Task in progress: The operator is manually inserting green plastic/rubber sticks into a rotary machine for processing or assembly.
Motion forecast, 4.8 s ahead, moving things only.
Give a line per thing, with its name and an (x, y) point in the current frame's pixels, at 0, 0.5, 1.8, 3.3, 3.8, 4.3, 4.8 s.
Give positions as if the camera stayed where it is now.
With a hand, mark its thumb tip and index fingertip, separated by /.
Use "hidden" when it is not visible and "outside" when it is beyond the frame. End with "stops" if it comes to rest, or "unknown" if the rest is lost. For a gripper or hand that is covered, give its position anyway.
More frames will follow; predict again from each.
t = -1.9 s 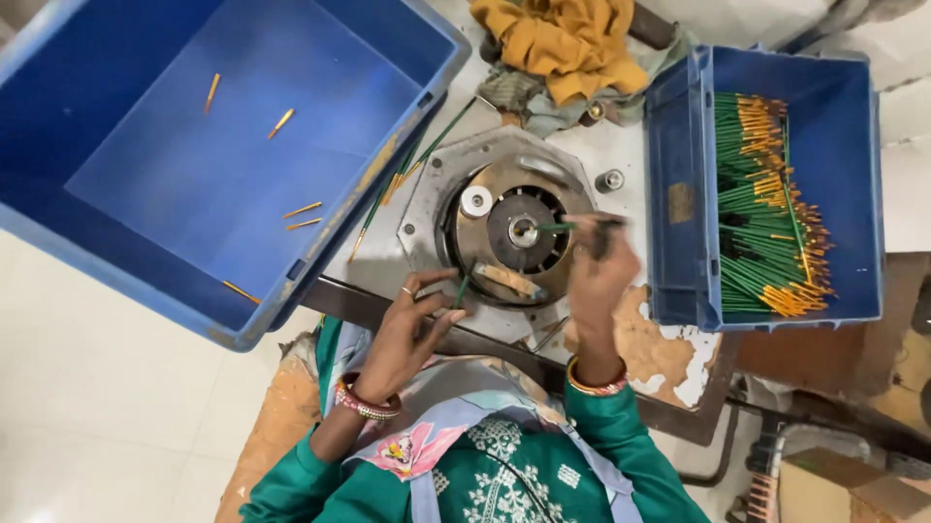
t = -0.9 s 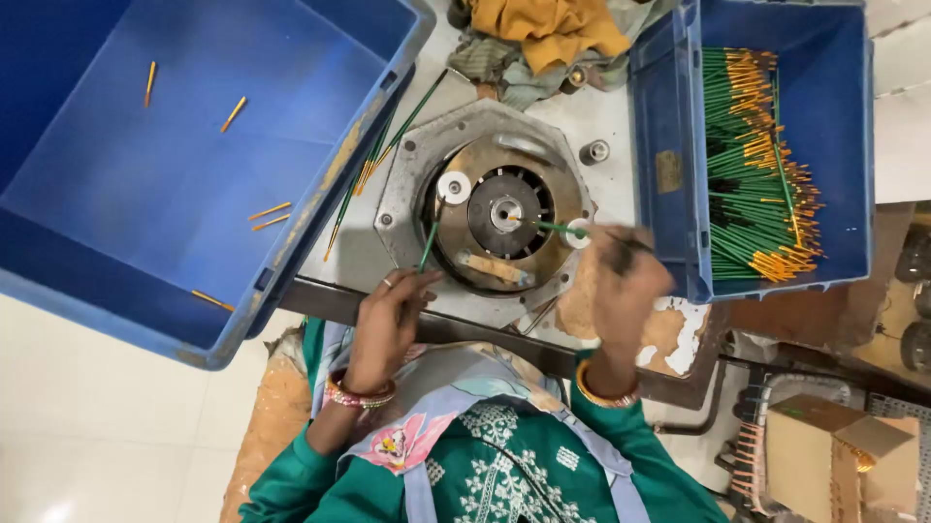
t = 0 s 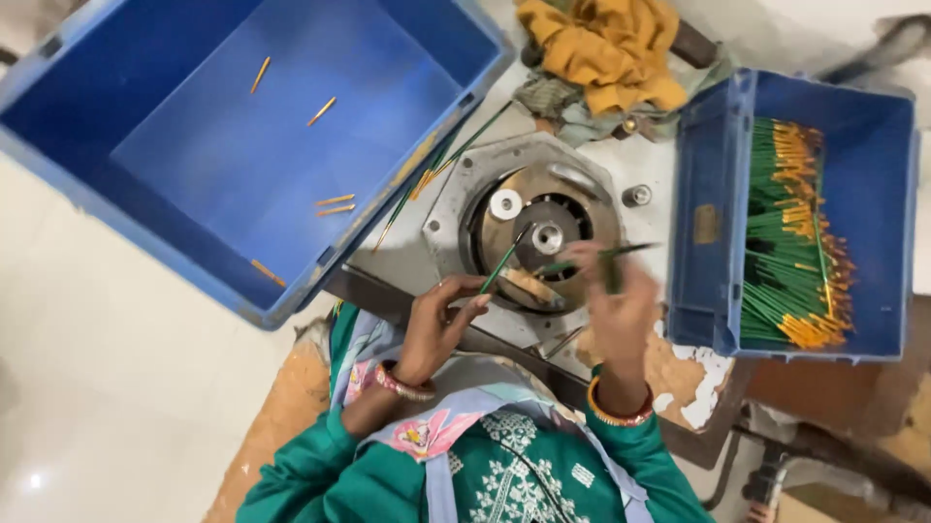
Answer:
bunch of green brush handles: (611, 270) (697, 252) (636, 334) (647, 329) (654, 333) (641, 336) (651, 271)
green brush handle: hidden hidden hidden (608, 291) (611, 289) (606, 292) (609, 248)
gold brush tip: (260, 74) (260, 74) hidden outside (550, 265) (552, 260) hidden
gold brush tip: (321, 110) (321, 110) (321, 110) (374, 41) (544, 248) (550, 246) hidden
left hand: (488, 304)/(489, 290) (467, 308)/(476, 276) (234, 28)/(226, 23) (354, 27)/(341, 19) (528, 254)/(536, 255) (536, 253)/(545, 257) (564, 238)/(569, 228)
right hand: (583, 251)/(573, 246) (696, 266)/(694, 245) (651, 306)/(633, 296) (652, 297)/(644, 296) (662, 305)/(646, 303) (649, 312)/(637, 308) (626, 253)/(633, 249)

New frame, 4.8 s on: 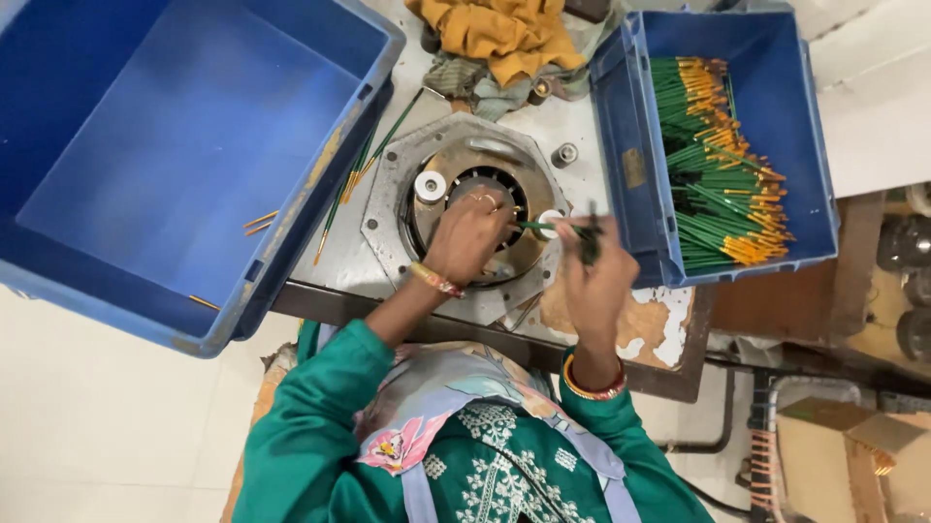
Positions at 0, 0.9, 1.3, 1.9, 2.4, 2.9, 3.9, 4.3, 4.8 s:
large blue plastic bin: (182, 153) (182, 153) (182, 153) (182, 153) (182, 153) (182, 153) (167, 172) stops
bunch of green brush handles: (589, 240) (595, 217) (734, 180) (587, 278) (587, 277) (560, 229) (594, 213) (560, 261) (522, 313)
green brush handle: hidden hidden hidden (542, 266) (548, 266) (527, 218) (554, 202) hidden hidden
gold brush tip: (262, 219) (262, 219) (262, 219) (262, 219) (262, 219) (262, 219) (262, 219) (262, 219) (315, 215)
gold brush tip: (258, 230) (258, 230) (258, 230) (258, 230) (258, 230) (258, 230) (258, 230) (258, 230) (317, 226)
left hand: (502, 227)/(505, 217) (413, 288)/(419, 271) (448, 296)/(450, 278) (481, 294)/(489, 280) (476, 288)/(488, 280) (497, 231)/(508, 206) (170, 306)/(83, 311) (105, 305)/(27, 303) (319, 244)/(302, 208)
right hand: (561, 228)/(568, 222) (588, 219)/(593, 193) (721, 177)/(731, 170) (595, 250)/(579, 250) (590, 256)/(579, 255) (540, 226)/(539, 216) (580, 199)/(574, 194) (728, 166)/(730, 159) (518, 293)/(512, 287)

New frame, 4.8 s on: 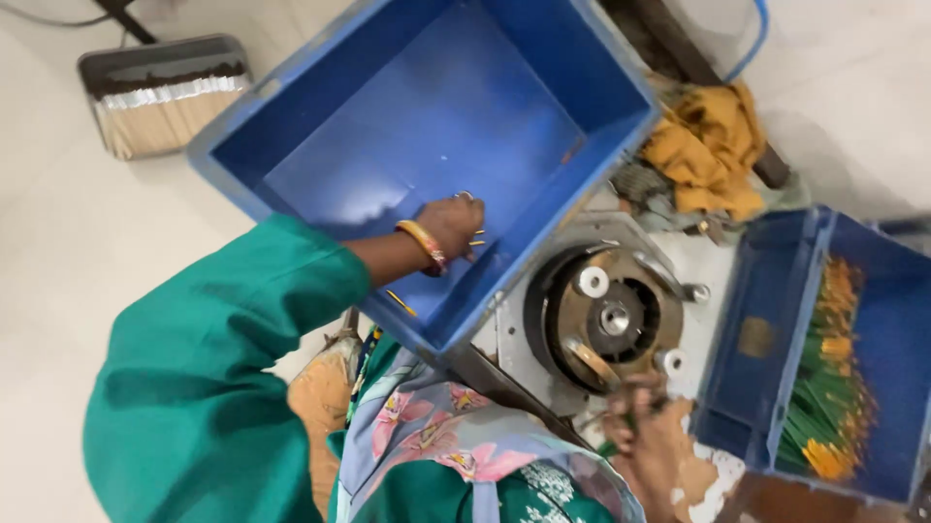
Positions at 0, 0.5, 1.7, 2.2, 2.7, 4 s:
bunch of green brush handles: (634, 414) (611, 431) (728, 457) (717, 450) (696, 436) (848, 424)
green brush handle: hidden hidden (686, 427) (679, 424) (674, 401) hidden
gold brush tip: (479, 231) hidden (629, 400) (625, 396) hidden hidden
left hand: (470, 259)/(473, 221) (485, 223)/(483, 218) (613, 403)/(630, 395) (611, 396)/(624, 387) (614, 365)/(640, 362) (525, 346)/(529, 334)
right hand: (642, 396)/(631, 385) (636, 409)/(613, 409) (724, 441)/(697, 428) (711, 433)/(688, 423) (685, 406)/(676, 395) (830, 429)/(837, 427)

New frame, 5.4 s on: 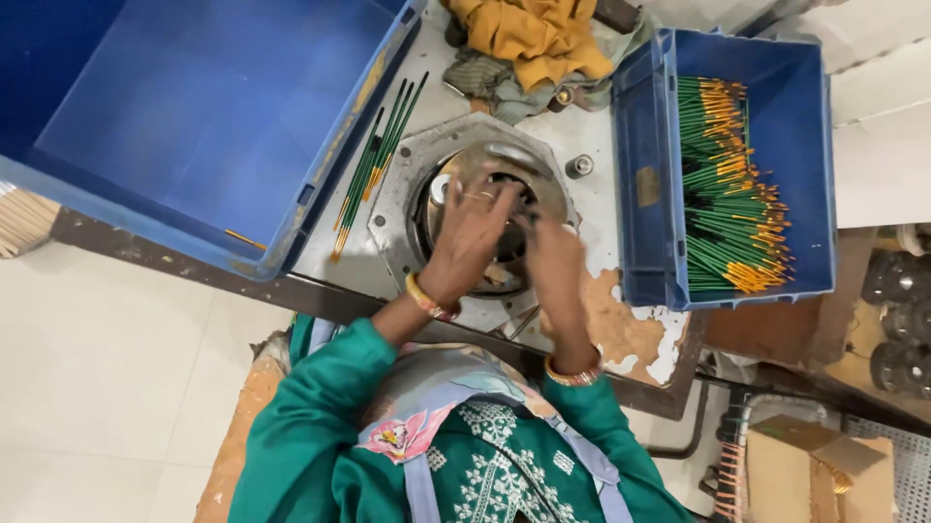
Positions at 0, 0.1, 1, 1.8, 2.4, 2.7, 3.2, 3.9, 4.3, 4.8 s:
green brush handle: hidden hidden (577, 167) (611, 259) (541, 274) (537, 291) (504, 283) (505, 255) (479, 206) (474, 210)
gold brush tip: (244, 240) (244, 240) (244, 240) (283, 217) (321, 194) (434, 241) (442, 249) (468, 236) hidden hidden
left hand: (495, 225)/(512, 186) (467, 217)/(471, 176) (120, 311)/(123, 308) (260, 236)/(263, 235) (336, 217)/(338, 203) (436, 245)/(447, 242) (448, 252)/(463, 256) (470, 232)/(489, 246) (474, 274)/(491, 270) (452, 279)/(468, 275)
right hand: (536, 227)/(538, 217) (523, 222)/(530, 213) (583, 179)/(599, 179) (639, 254)/(626, 255) (589, 294)/(580, 284) (587, 311)/(577, 297) (550, 306)/(544, 295) (530, 264)/(528, 260) (486, 205)/(491, 203) (478, 215)/(483, 217)

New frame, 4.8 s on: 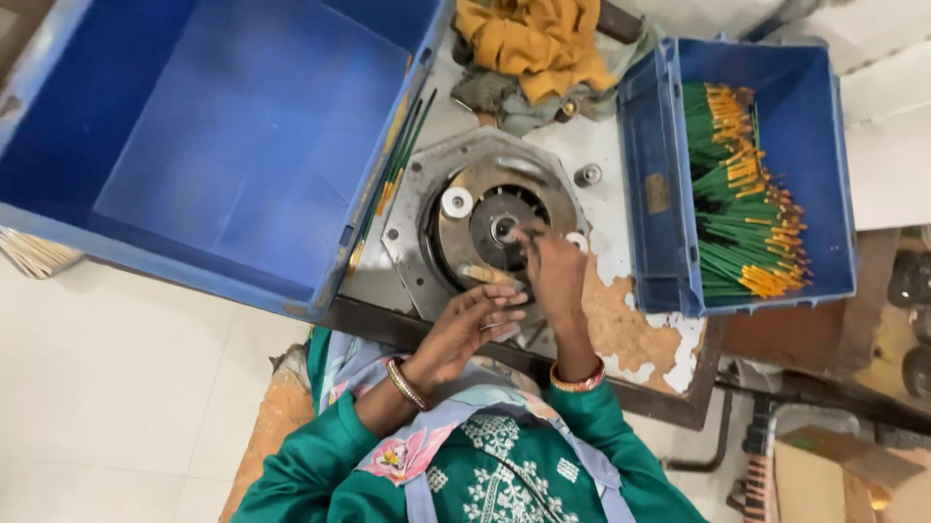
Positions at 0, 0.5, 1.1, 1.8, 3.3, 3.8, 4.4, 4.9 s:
green brush handle: (524, 232) (530, 239) (564, 234) (439, 267) (376, 253) stops
metal hex key: (547, 334) (547, 334) (547, 334) (547, 334) (544, 329) (565, 295) (607, 277) (520, 238)
left hand: (495, 298)/(510, 291) (508, 297)/(519, 281) (504, 310)/(508, 297) (461, 281)/(479, 272) unknown
right hand: (519, 231)/(523, 232) (532, 240)/(532, 231) (580, 224)/(580, 224) (567, 266)/(569, 259) (546, 347)/(547, 332) (555, 318)/(569, 316) (625, 292)/(622, 282) (533, 240)/(541, 235)

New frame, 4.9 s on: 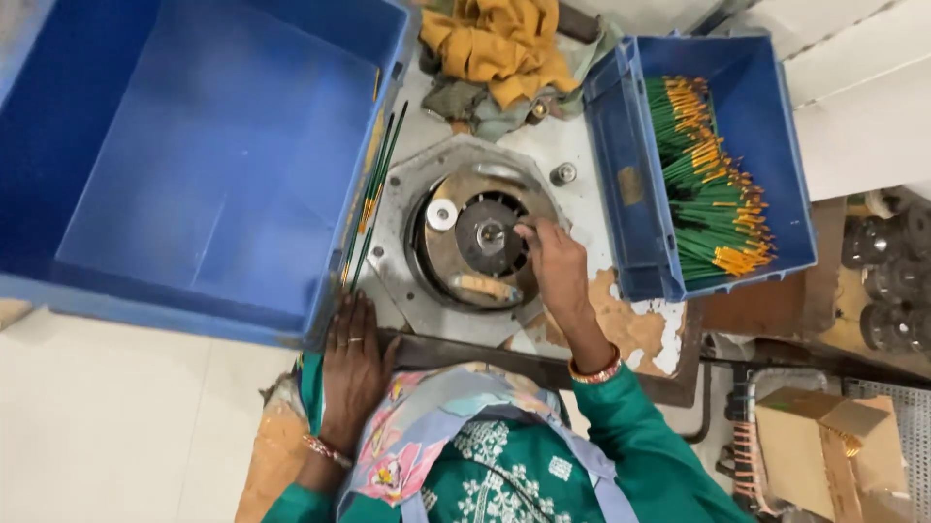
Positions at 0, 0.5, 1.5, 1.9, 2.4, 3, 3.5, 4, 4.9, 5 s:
gold brush tip: (498, 224) (498, 224) (498, 224) (498, 224) (498, 224) (498, 224) (498, 224) (489, 222) (467, 219) (436, 224)
metal hex key: (509, 232) (546, 244) (584, 260) (584, 296) (579, 293) (576, 290) (582, 289) (582, 289) (582, 289) hidden
left hand: (394, 337)/(366, 301) (386, 305)/(378, 292) (393, 311)/(388, 298) (496, 242)/(506, 229) (506, 220)/(498, 216) (487, 216)/(486, 209) (399, 294)/(398, 288) (297, 357)/(286, 356) (318, 322)/(297, 321) (367, 290)/(340, 277)
right hand: (521, 233)/(528, 228) (552, 250)/(555, 248) (605, 262)/(601, 270) (601, 306)/(611, 296) (605, 311)/(603, 305) (603, 309)/(600, 305) (537, 254)/(540, 248) (510, 222)/(510, 217) (491, 210)/(493, 200) (464, 205)/(466, 195)

